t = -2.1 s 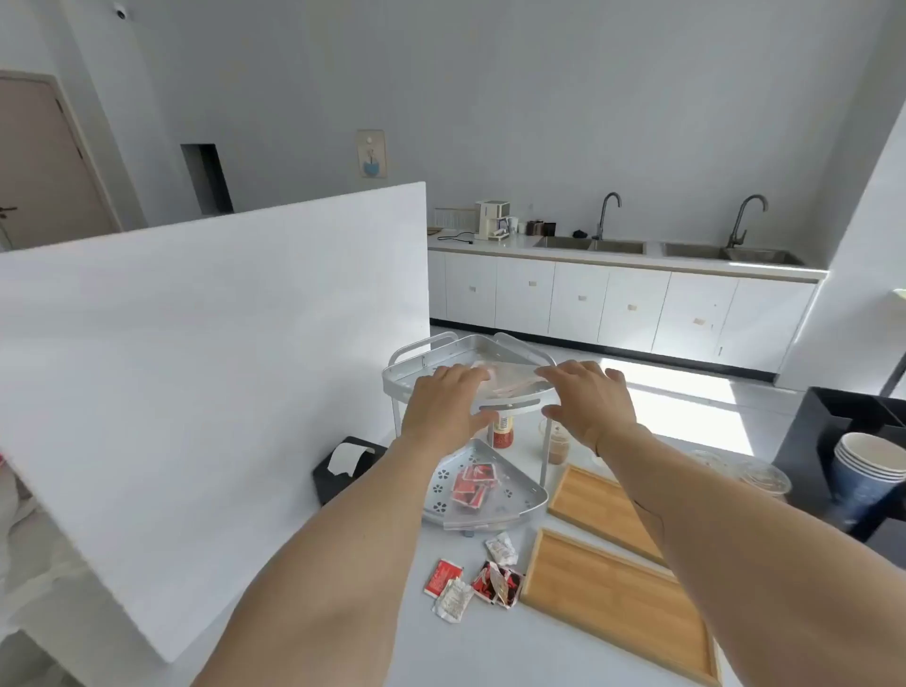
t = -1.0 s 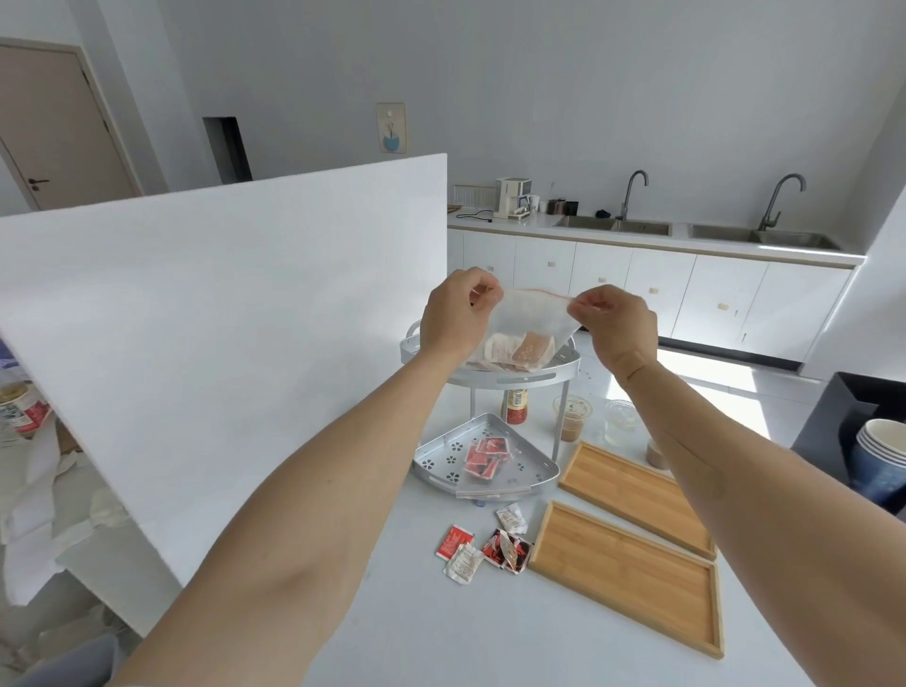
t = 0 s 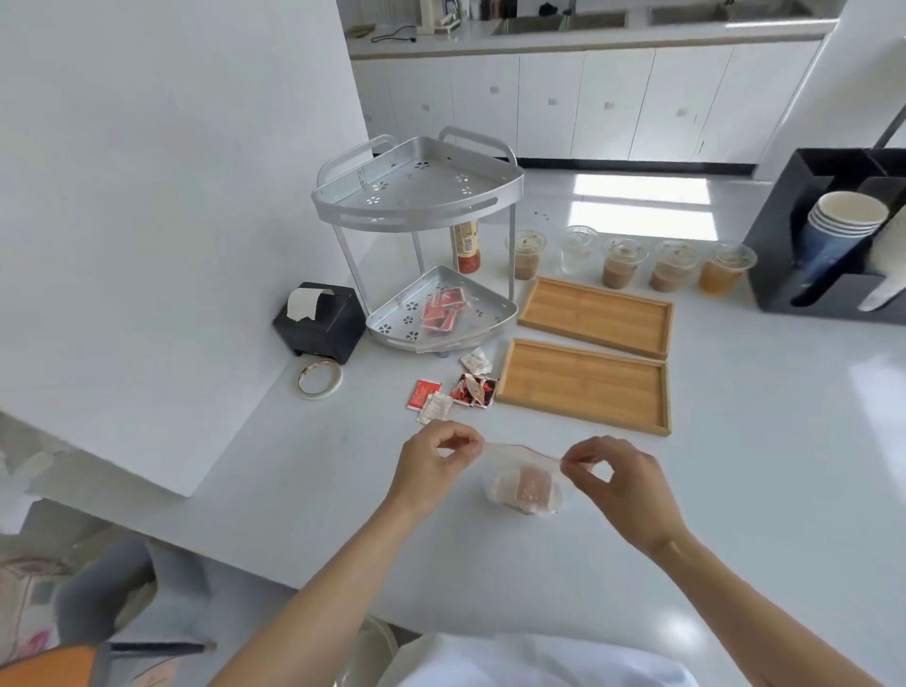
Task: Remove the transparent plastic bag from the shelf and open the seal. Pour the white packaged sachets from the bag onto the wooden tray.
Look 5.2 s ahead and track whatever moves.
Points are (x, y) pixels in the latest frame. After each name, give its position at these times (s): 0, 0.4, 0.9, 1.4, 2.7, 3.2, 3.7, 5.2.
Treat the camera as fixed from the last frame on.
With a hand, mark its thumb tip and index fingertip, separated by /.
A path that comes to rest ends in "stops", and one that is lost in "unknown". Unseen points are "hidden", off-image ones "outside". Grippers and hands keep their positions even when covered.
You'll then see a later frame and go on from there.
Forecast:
clear zip bag for white sachets: (524, 480) (506, 478) (512, 491) (516, 497) (525, 505) (532, 500) (525, 522) (571, 386)
bunch of white and brown sachets: (527, 489) (514, 492) hidden hidden hidden (533, 506) (531, 524) (529, 399)
left hand: (477, 447)/(481, 445) (490, 444)/(483, 468) (506, 472)/(515, 485) (511, 489)/(521, 497) (514, 488)/(509, 508) (481, 470)/(466, 491) (515, 486)/(511, 506) (492, 391)/(498, 387)
right hand: (565, 468)/(563, 468) (544, 482)/(548, 486) (532, 515)/(527, 498) (512, 494)/(519, 491) (530, 493)/(557, 502) (601, 467)/(630, 476) (512, 442)/(547, 482) (625, 368)/(625, 372)

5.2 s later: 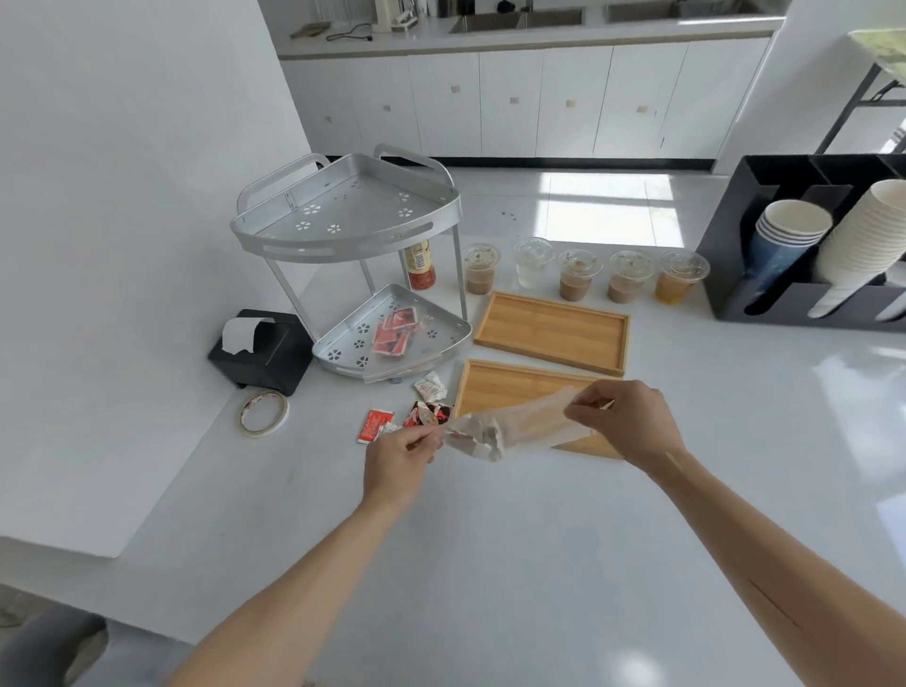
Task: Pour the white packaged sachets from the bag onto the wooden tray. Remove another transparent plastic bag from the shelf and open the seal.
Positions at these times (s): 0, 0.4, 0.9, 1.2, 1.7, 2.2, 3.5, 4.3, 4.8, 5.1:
clear zip bag for white sachets: (517, 425) (514, 383) (516, 362) (512, 361) (514, 361) (512, 338) (494, 361) (324, 526) (338, 510) (346, 504)
bunch of white and brown sachets: (477, 436) (466, 386) (484, 364) (482, 368) (508, 382) (529, 398) stops
left hand: (436, 430)/(443, 425) (452, 352)/(454, 358) (472, 312)/(474, 319) (468, 301)/(468, 309) (483, 292)/(483, 300) (496, 270)/(499, 279) (446, 299)/(444, 304) (259, 475)/(262, 481) (287, 471)/(290, 458) (299, 459)/(301, 450)
right hand: (571, 403)/(572, 408) (575, 379)/(572, 384) (566, 380)/(562, 387) (558, 380)/(554, 387) (556, 384)/(554, 395) (551, 375)/(551, 386) (555, 374)/(563, 379) (385, 492)/(389, 495) (398, 476)/(396, 485) (403, 465)/(410, 471)

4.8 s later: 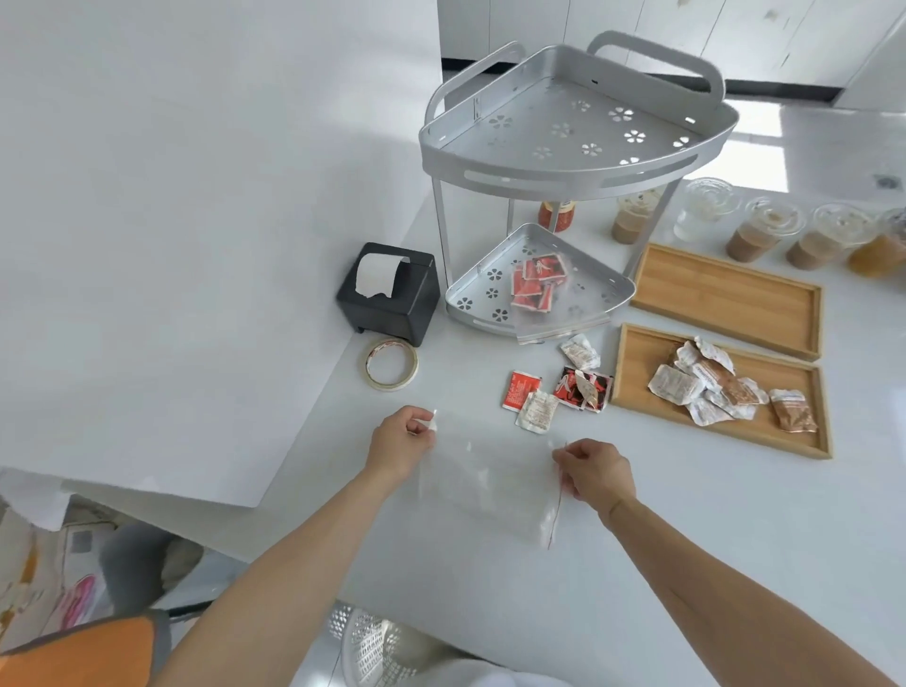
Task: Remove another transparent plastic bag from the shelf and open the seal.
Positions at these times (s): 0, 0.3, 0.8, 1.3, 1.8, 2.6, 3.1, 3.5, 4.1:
clear zip bag for red sachets: (541, 293) (541, 293) (541, 293) (541, 293) (541, 293) (570, 294) (692, 371) (743, 495) (725, 524)
bunch of red sachets: (538, 282) (538, 282) (538, 282) (538, 282) (538, 282) (555, 308) (673, 393) (729, 507) (719, 533)
left hand: (431, 434)/(434, 421) (439, 421)/(439, 410) (442, 408)/(437, 397) (511, 341)/(509, 307) (528, 327)/(535, 306) (529, 247)/(534, 251) (664, 307)/(662, 314) (709, 436)/(725, 445) (766, 504)/(746, 524)
right hand: (559, 452)/(558, 462) (561, 441)/(568, 447) (580, 424)/(592, 429) (617, 354)/(617, 339) (613, 346)/(595, 315) (638, 257)/(632, 258) (805, 336)/(792, 334) (858, 501)/(853, 501) (778, 533)/(777, 522)

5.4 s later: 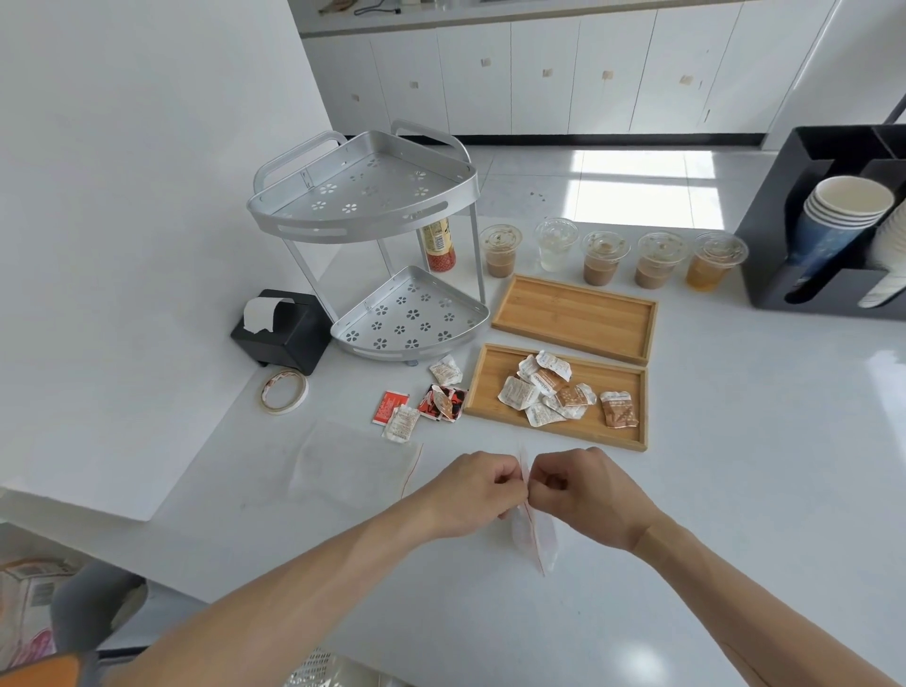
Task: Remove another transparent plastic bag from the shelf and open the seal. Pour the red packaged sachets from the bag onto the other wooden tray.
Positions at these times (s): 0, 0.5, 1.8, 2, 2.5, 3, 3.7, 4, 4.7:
clear zip bag for red sachets: (534, 521) (548, 512) (554, 520) (571, 526) (579, 454) (584, 422) (568, 293) (569, 290) (556, 260)
bunch of red sachets: hidden (542, 516) (547, 525) (560, 528) (570, 469) (556, 440) (532, 294) (543, 297) (560, 294)
left hand: (519, 488)/(517, 502) (510, 470)/(492, 486) (551, 473)/(546, 490) (566, 491)/(563, 508) (502, 489)/(503, 463) (525, 441)/(525, 434) (510, 257)/(520, 257) (519, 233)/(535, 231) (562, 185)/(579, 189)
right hand: (536, 491)/(552, 508) (606, 488)/(637, 500) (574, 433)/(596, 498) (579, 441)/(588, 475) (582, 422)/(594, 439) (614, 360)/(621, 375) (634, 285)/(636, 290) (621, 298)/(622, 302) (596, 289)/(598, 293)

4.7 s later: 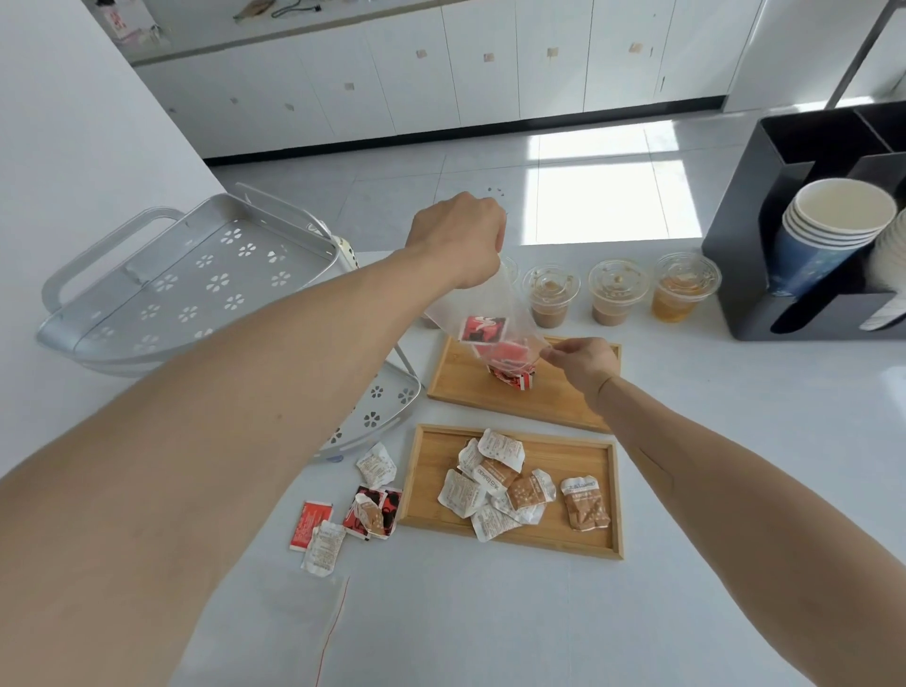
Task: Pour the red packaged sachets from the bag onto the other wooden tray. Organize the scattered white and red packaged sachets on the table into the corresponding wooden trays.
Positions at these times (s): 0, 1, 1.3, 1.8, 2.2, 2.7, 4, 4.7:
clear zip bag for red sachets: (488, 319) (530, 306) (531, 316) (453, 481) (317, 660) outside outside outside
bunch of red sachets: (503, 353) (522, 378) stops
left hand: (469, 244)/(495, 242) (519, 225)/(548, 226) (480, 256)/(503, 257) (350, 445)/(345, 444) (210, 617)/(214, 621) outside (180, 647)/(183, 633) (292, 545)/(304, 507)
right hand: (543, 347)/(547, 348) (585, 342)/(590, 346) (606, 348)/(605, 354) (534, 435)/(541, 436) (368, 647)/(371, 617) outside (401, 629)/(423, 614) (367, 529)/(393, 498)

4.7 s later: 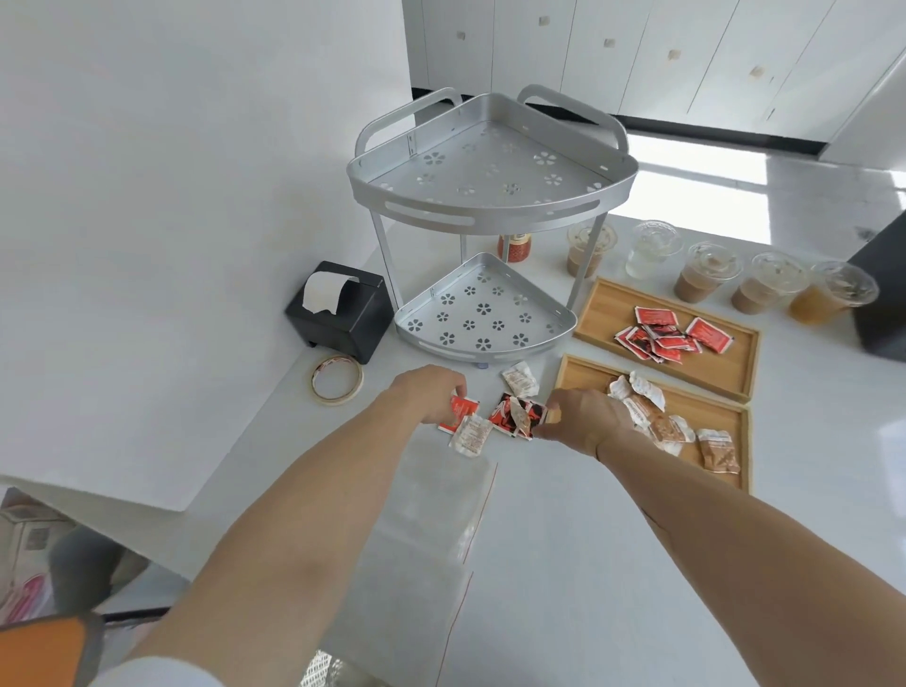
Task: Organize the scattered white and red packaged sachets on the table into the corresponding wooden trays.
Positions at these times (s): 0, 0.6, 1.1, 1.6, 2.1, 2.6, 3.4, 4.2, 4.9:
white sachet: (471, 435) (473, 436) (514, 388) (530, 384) (542, 385) (593, 426) (688, 447) (702, 450) (696, 443)
white sachet: (521, 380) (521, 380) (522, 376) (528, 377) (546, 379) (599, 411) (692, 436) stops
white and brown sachet: (520, 415) (525, 407) (572, 372) (586, 382) (626, 411) (738, 460) (724, 453) (736, 449) (736, 459)
left hand: (456, 423)/(462, 396) (466, 427)/(471, 415) (515, 385)/(508, 372) (521, 384)/(514, 379) (541, 385)/(536, 374) (596, 424)/(589, 401) (685, 445)/(680, 423) (685, 442)/(673, 410) (515, 467)/(502, 453)
right hand: (532, 424)/(549, 406) (530, 409)/(533, 403) (574, 369)/(562, 358) (595, 383)/(584, 378) (635, 411)/(631, 403) (748, 460)/(746, 451) (742, 460)/(718, 443) (731, 449)/(738, 430) (627, 488)/(623, 483)

